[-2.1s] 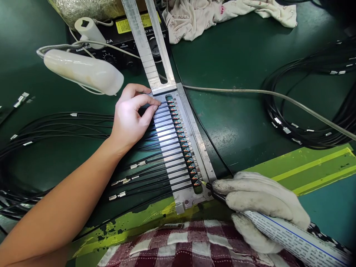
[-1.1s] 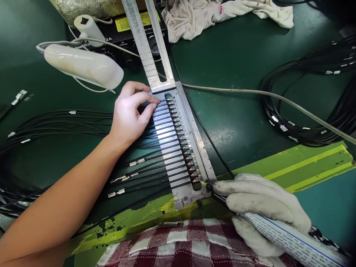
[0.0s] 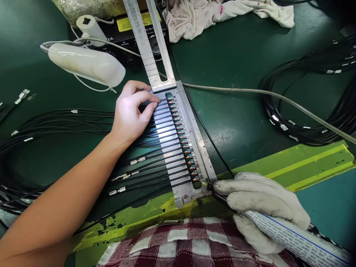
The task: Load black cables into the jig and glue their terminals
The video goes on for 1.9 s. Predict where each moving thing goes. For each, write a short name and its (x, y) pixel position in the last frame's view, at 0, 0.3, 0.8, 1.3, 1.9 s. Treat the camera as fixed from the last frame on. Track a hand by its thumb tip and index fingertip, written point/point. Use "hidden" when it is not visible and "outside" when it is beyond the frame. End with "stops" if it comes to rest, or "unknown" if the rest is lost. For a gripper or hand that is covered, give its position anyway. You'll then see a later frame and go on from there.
white glue dispenser syringe: (281, 231) (281, 231) (280, 230) (306, 183) (352, 100)
left hand: (161, 102)/(161, 103) (161, 102)/(161, 102) (161, 102)/(161, 103) (160, 103)/(160, 104) (148, 97)/(155, 101)

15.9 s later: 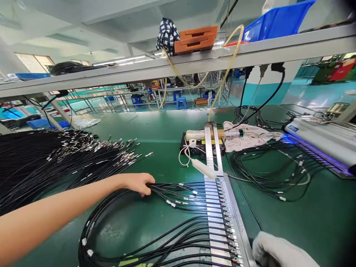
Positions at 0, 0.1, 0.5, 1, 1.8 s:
bundle of black cables: (120, 193) (118, 189) (158, 189) (165, 251) (158, 208)
left hand: (151, 196)/(147, 195) (156, 191)/(148, 192) (160, 184)/(147, 189) outside/(162, 244) (157, 212)/(143, 224)

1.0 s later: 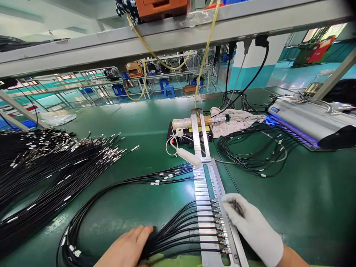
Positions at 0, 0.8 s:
bundle of black cables: (156, 241) (144, 203)
left hand: outside/(153, 234) (143, 207)/(130, 221)
right hand: (223, 203)/(219, 204) (224, 206)/(217, 189)

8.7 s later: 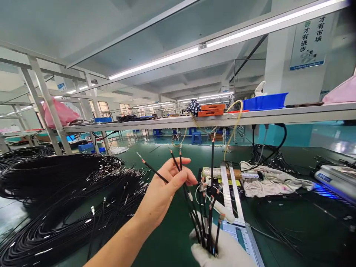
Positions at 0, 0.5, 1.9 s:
bundle of black cables: (203, 226) (212, 229) (187, 211)
left hand: (190, 171)/(192, 166) (182, 173)/(184, 180) (208, 151)/(198, 159)
right hand: (193, 247)/(191, 224) (205, 211)/(197, 219) (191, 227)/(194, 236)

